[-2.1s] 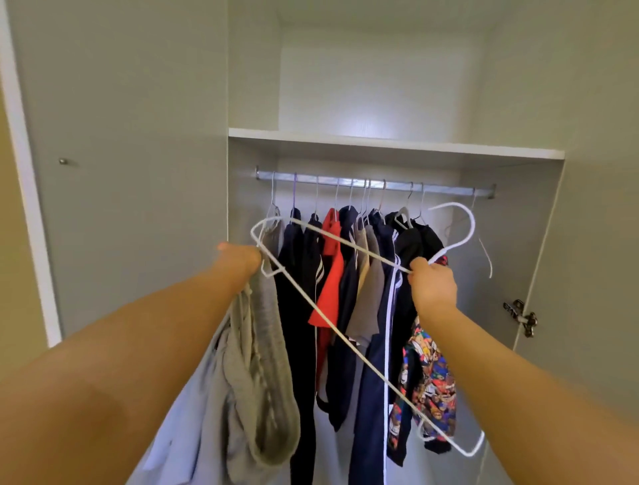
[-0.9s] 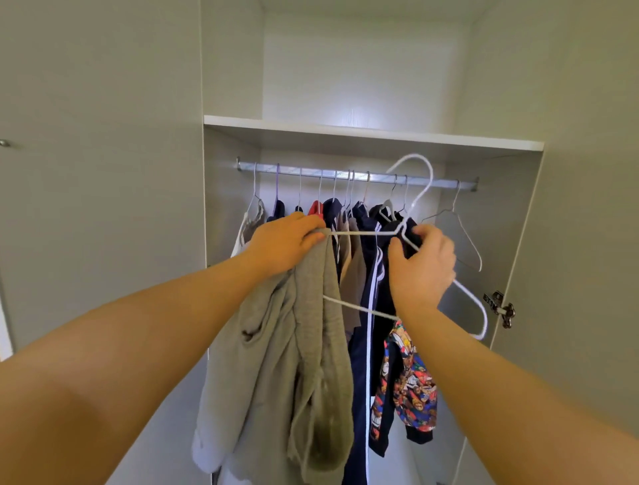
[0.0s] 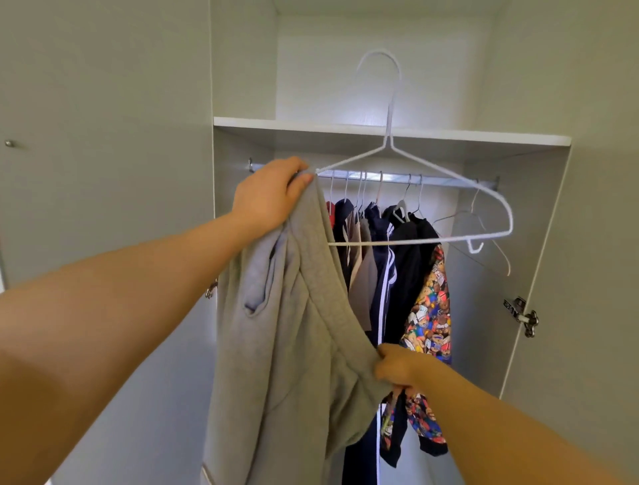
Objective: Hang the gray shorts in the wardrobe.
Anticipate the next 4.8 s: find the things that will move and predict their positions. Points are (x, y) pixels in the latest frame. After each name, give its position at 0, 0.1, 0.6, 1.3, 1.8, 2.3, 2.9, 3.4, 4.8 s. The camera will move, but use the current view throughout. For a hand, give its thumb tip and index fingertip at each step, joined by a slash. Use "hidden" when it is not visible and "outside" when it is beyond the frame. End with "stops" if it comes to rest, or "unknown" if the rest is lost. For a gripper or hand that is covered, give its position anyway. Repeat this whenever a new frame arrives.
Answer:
gray shorts: (290, 345) (293, 353) (309, 372) (310, 375) (294, 373) (294, 371) (248, 337) (283, 347) (301, 378)
white hanger: (387, 180) (386, 200) (341, 239) (326, 234) (320, 199) (326, 175) (371, 180) (348, 133) (331, 247)
left hand: (308, 166)/(306, 168) (306, 176)/(304, 179) (266, 232)/(251, 240) (247, 234)/(235, 247) (247, 211)/(235, 233) (253, 187)/(244, 209) (296, 178)/(290, 193) (268, 154)/(267, 167) (249, 243)/(235, 243)
right hand: (375, 375)/(367, 371) (396, 347)/(386, 347) (455, 313)/(454, 320) (456, 307)/(454, 319) (444, 303)/(439, 311) (394, 359)/(408, 373) (346, 358)/(347, 356) (361, 388)/(364, 375) (427, 320)/(436, 318)

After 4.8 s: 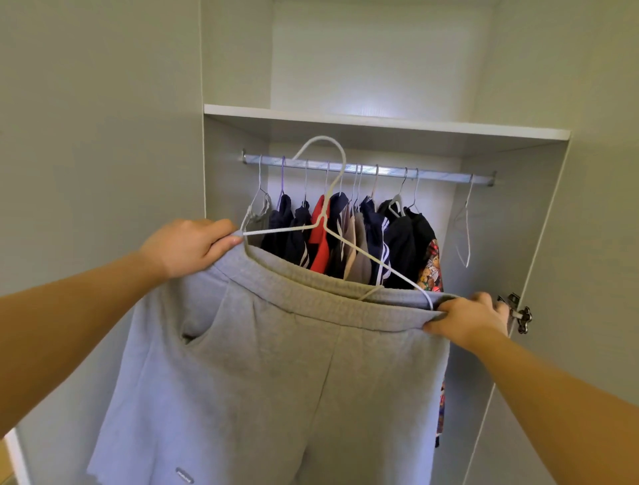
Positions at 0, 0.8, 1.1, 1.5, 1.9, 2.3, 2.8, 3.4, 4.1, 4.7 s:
gray shorts: (290, 375) (308, 404) (329, 409) (437, 446) outside (615, 483) (506, 381) (482, 292) (444, 274) (452, 269)
white hanger: (323, 240) (347, 267) (353, 268) (451, 305) (599, 350) (613, 325) (501, 264) (475, 206) (445, 202) (456, 195)
left hand: (236, 235)/(223, 235) (278, 243)/(277, 249) (305, 256)/(305, 265) (400, 289)/(402, 291) (446, 278)/(453, 279) (455, 291)/(465, 290) (432, 261)/(436, 264) (445, 239)/(427, 241) (422, 226)/(421, 227) (422, 229)/(421, 228)
right hand: (420, 316)/(429, 313) (389, 283)/(411, 308) (398, 281)/(428, 298) (502, 328)/(515, 352) outside (635, 369)/outside (515, 293)/(518, 301) (493, 229)/(498, 234) (449, 225)/(456, 229) (464, 217)/(473, 224)

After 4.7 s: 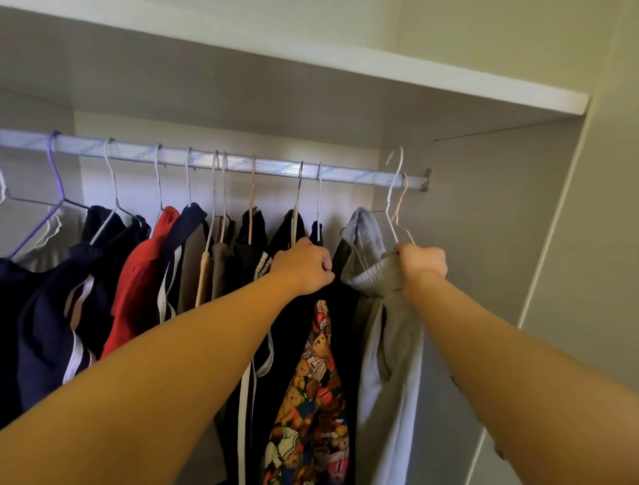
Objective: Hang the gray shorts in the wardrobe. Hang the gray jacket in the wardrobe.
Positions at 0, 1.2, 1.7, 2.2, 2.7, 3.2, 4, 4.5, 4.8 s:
gray shorts: (384, 340) (365, 437) (398, 476) hidden hidden hidden hidden hidden hidden
white hanger: (387, 215) (367, 256) (389, 290) hidden hidden hidden hidden hidden hidden
left hand: (333, 274)/(332, 269) (322, 318)/(315, 303) outside unknown
right hand: (398, 249)/(410, 256) (371, 318)/(371, 311) outside unknown

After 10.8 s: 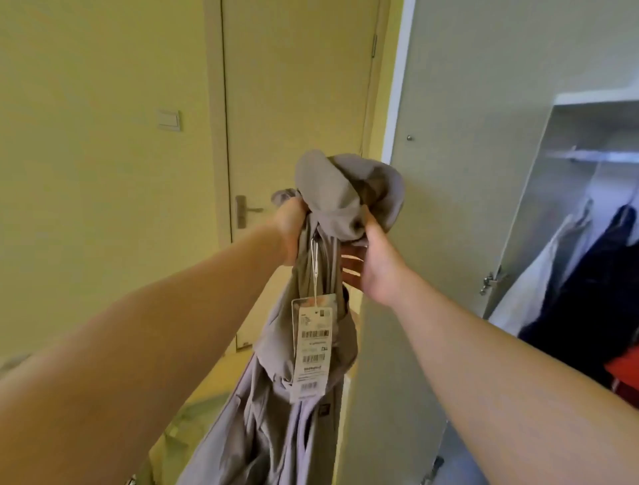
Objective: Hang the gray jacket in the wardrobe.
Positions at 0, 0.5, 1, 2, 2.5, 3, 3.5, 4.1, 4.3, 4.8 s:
gray-brown jacket: (305, 335) (481, 347) outside outside outside outside outside outside outside outside
left hand: (317, 200)/(333, 220) (523, 181)/(568, 185) outside outside outside outside outside outside outside outside
right hand: (357, 204)/(330, 233) (570, 232)/(513, 249) outside unknown

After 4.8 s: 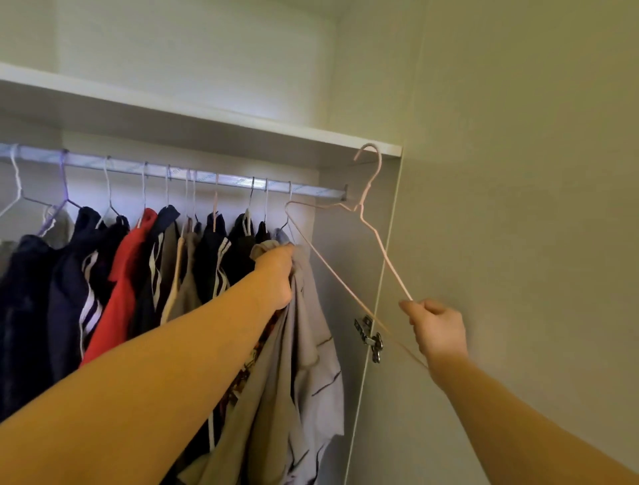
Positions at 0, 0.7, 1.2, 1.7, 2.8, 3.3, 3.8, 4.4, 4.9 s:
gray-brown jacket: (285, 370) (249, 484) outside outside outside outside (16, 483) outside outside
pink wire hanger: (355, 230) (281, 306) (194, 320) (186, 347) (109, 424) (185, 334) (227, 421) (242, 425) (237, 293)
left hand: (288, 238)/(294, 259) (233, 240)/(241, 265) (183, 287)/(186, 306) outside (47, 267)/(95, 283) outside/(31, 324) outside outside outside/(11, 224)
right hand: (401, 305)/(415, 323) (372, 411)/(428, 449) (140, 356)/(152, 364) (209, 320)/(200, 351) (103, 407)/(80, 468) (154, 359)/(134, 372) (201, 283)/(194, 281) (246, 307)/(229, 313) (214, 307)/(201, 323)

